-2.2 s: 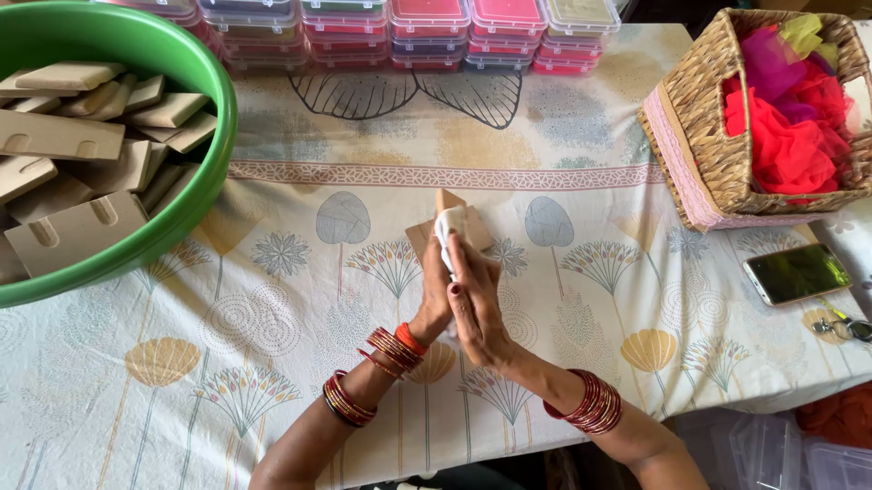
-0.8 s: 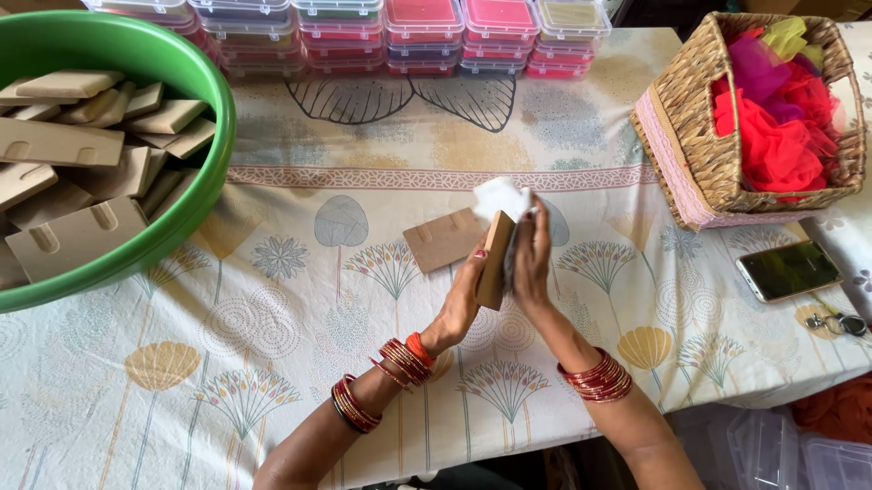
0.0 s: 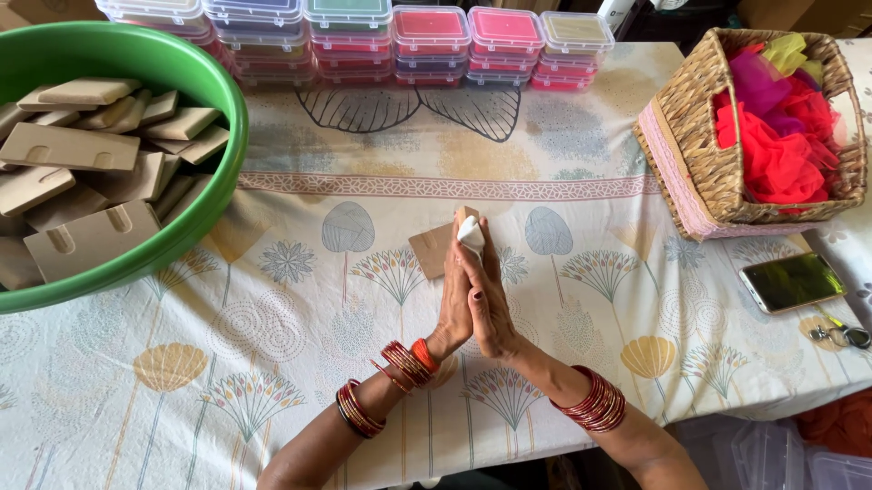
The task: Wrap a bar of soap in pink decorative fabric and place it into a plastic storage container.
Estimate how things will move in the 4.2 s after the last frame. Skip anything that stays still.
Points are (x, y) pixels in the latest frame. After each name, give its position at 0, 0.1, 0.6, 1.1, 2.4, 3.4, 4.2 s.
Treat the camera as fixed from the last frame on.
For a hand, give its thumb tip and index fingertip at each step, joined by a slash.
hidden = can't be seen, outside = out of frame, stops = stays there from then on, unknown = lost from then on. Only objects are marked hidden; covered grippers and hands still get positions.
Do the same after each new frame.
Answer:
tan grooved rectangular block: (467, 231) (482, 254) (465, 237) (452, 222) (481, 259) (482, 266) (474, 265)
white wiping cloth: (471, 234) (493, 220) (480, 231) (461, 238) (497, 221) (509, 213) (492, 217)
left hand: (474, 276)/(460, 228) (470, 260)/(473, 223) (457, 242)/(471, 222) (440, 249)/(461, 225) (471, 253)/(481, 227) (473, 259)/(493, 246) (462, 256)/(483, 241)
right hand: (479, 296)/(464, 243) (491, 274)/(491, 223) (491, 264)/(504, 226) (465, 285)/(456, 247) (489, 260)/(496, 219) (490, 243)/(506, 203) (476, 261)/(485, 214)

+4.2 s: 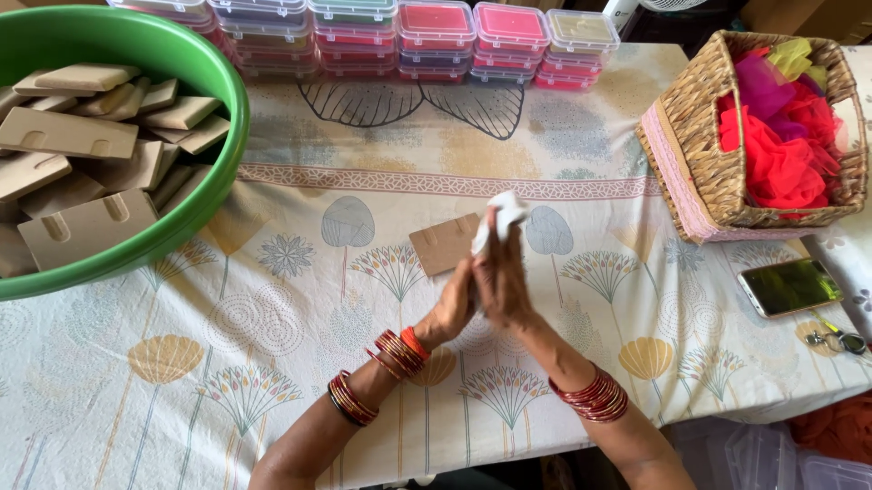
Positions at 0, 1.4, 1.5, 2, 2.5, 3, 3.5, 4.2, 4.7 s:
tan grooved rectangular block: (480, 265) (492, 238) (478, 266) (477, 258) (474, 264) (472, 248) (472, 236) (496, 259) (491, 256)
white wiping cloth: (500, 218) (477, 232) (504, 213) (498, 218) (496, 222) (488, 224) (484, 231) (532, 212) (519, 218)
left hand: (467, 256)/(489, 241) (456, 243)/(485, 231) (472, 253)/(497, 244) (467, 246)/(490, 239) (467, 251)/(494, 240) (461, 245)/(481, 225) (459, 245)/(478, 226) (484, 257)/(498, 230) (482, 253)/(500, 232)
right hand: (483, 261)/(493, 214) (464, 282)/(464, 231) (485, 259)/(494, 213) (488, 256)/(492, 211) (481, 270)/(491, 220) (475, 277)/(483, 228) (472, 283)/(479, 230) (520, 244)/(534, 203) (500, 257)/(517, 210)

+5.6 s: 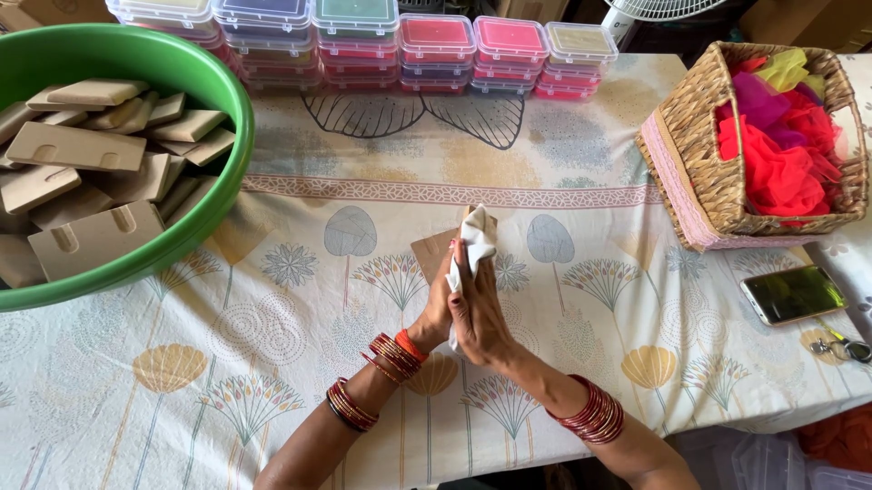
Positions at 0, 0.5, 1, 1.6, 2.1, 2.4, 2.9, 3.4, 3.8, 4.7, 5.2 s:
tan grooved rectangular block: (471, 238) (464, 233) (467, 251) (476, 259) (483, 266) (487, 270) (489, 274) (485, 271) (464, 263) (474, 227) (501, 224)
white wiping cloth: (474, 241) (476, 237) (484, 239) (471, 239) (477, 236) (531, 216) (540, 216) (530, 214) (493, 225) (507, 235) (510, 273)
left hand: (451, 250)/(469, 230) (440, 238)/(464, 212) (445, 250)/(476, 237) (432, 249)/(473, 242) (438, 256)/(466, 242) (469, 259)/(493, 246) (468, 261)/(497, 239) (463, 260)/(494, 245) (446, 257)/(475, 242) (471, 234)/(463, 212) (493, 219)/(475, 183)
right hand: (455, 295)/(464, 240) (453, 291)/(465, 238) (462, 288)/(472, 238) (453, 296)/(456, 244) (456, 294)/(458, 242) (514, 251)/(529, 209) (518, 244)/(537, 202) (522, 238)/(535, 200) (474, 266)/(484, 219) (503, 257)/(512, 219) (531, 268)/(537, 231)

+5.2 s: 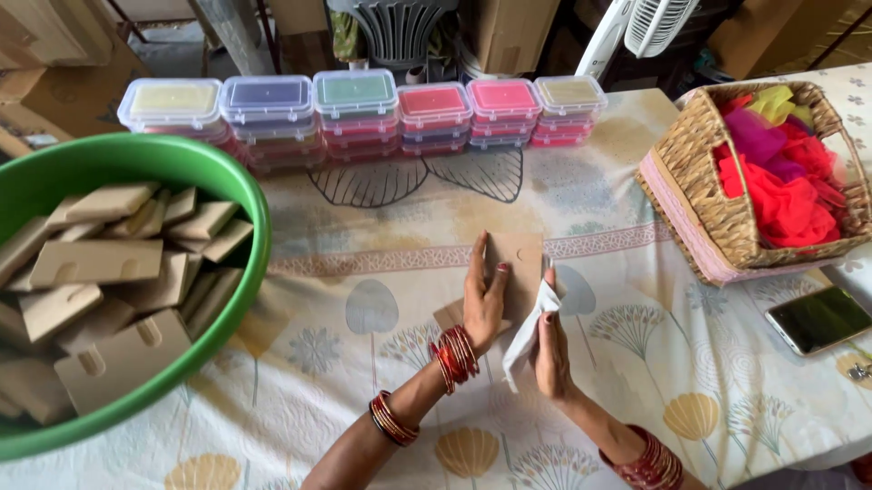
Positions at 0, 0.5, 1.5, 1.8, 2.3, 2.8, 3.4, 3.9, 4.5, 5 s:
tan grooved rectangular block: (515, 272) (487, 279) (536, 315) (529, 325) (508, 314) (515, 327) (522, 357) (510, 349) (372, 326) (380, 318)
tan grooved rectangular block: (458, 317) (458, 317) (458, 317) (458, 317) (458, 317) (458, 317) (458, 317) (458, 317) (458, 317) (479, 314)
white wiping cloth: (531, 323) (512, 339) (521, 328) (532, 326) (515, 313) (523, 315) (536, 311) (528, 301) (540, 293) (534, 297)
left hand: (506, 268)/(484, 234) (484, 273)/(460, 238) (523, 318)/(495, 279) (497, 308)/(509, 298) (480, 307)/(503, 296) (489, 320)/(516, 318) (498, 322)/(522, 320) (487, 311)/(513, 307) (396, 290)/(375, 261) (478, 329)/(454, 283)
right hand: (552, 316)/(552, 277) (528, 327)/(530, 284) (524, 335)/(527, 284) (526, 324)/(532, 272) (515, 316)/(514, 269) (514, 311)/(523, 268) (540, 288)/(544, 248) (525, 295)/(537, 253) (561, 269)/(547, 245) (567, 266)/(543, 246)

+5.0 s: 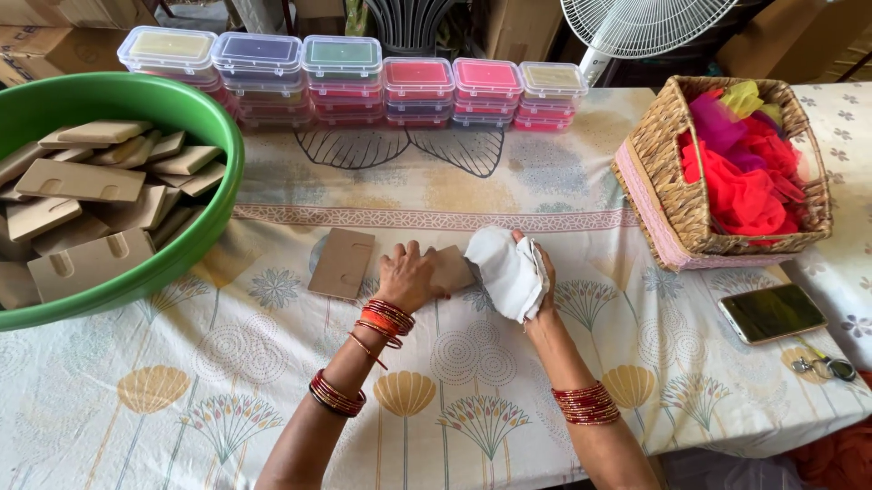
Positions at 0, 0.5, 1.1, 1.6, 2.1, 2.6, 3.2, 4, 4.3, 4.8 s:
tan grooved rectangular block: (444, 271) (465, 272) (470, 276) (475, 286) (477, 288) (476, 285) (465, 265) (478, 285) (454, 259) (461, 248)
white wiping cloth: (508, 272) (505, 265) (498, 241) (500, 234) (499, 236) (506, 236) (489, 251) (516, 233) (460, 258) (455, 261)
left hand: (451, 296)/(433, 252) (460, 265)/(465, 250) (466, 256)/(481, 242) (469, 260)/(489, 252) (470, 266)/(496, 262) (467, 264)/(488, 246) (457, 262)/(475, 245) (467, 264)/(485, 251) (438, 255)/(469, 258) (443, 267)/(450, 232)
right hand: (541, 244)/(522, 225) (518, 249)/(514, 227) (483, 272)/(485, 235) (491, 266)/(498, 229) (493, 265)/(504, 227) (496, 261)/(511, 224) (465, 288)/(475, 244) (502, 260)/(513, 226) (441, 306)/(451, 257) (435, 314)/(442, 260)

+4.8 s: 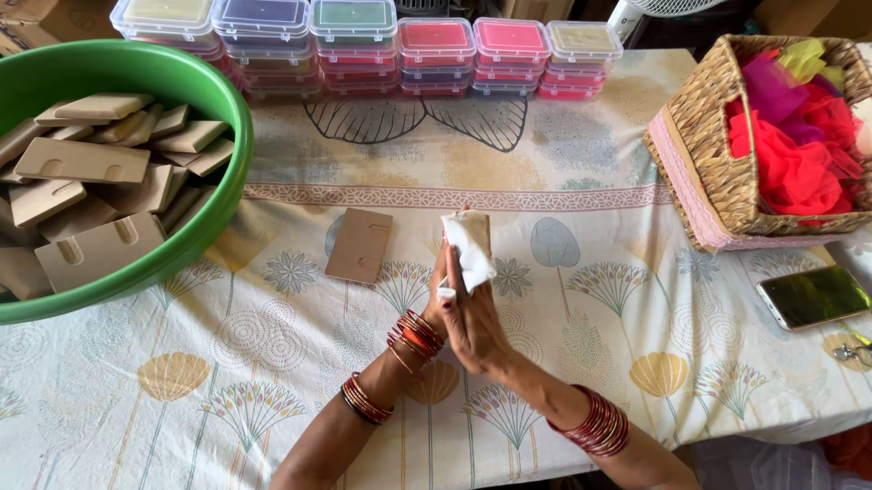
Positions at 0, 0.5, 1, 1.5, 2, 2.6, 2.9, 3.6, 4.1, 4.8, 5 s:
tan grooved rectangular block: (477, 238) (489, 247) (486, 252) (485, 250) (485, 248) (485, 245) (480, 285) (488, 256) (479, 262) (467, 271) (474, 273)
white wiping cloth: (467, 249) (468, 246) (462, 246) (463, 245) (461, 247) (461, 242) (525, 223) (459, 244) (462, 246) (496, 225) (516, 221)
left hand: (455, 254)/(461, 215) (451, 271)/(478, 251) (449, 254)/(478, 243) (440, 245)/(470, 238) (442, 257)/(468, 239) (442, 266)/(468, 243) (477, 250)/(508, 245) (443, 267)/(475, 241) (443, 248)/(472, 237) (449, 237)/(480, 232) (463, 248)/(487, 231)
right hand: (446, 304)/(454, 248) (447, 301)/(451, 251) (442, 304)/(447, 251) (438, 306)/(447, 249) (437, 309)/(447, 252) (439, 301)/(444, 248) (499, 253)/(519, 212) (437, 308)/(438, 253) (439, 309)/(445, 253) (463, 265)/(484, 214) (480, 262)/(503, 213)

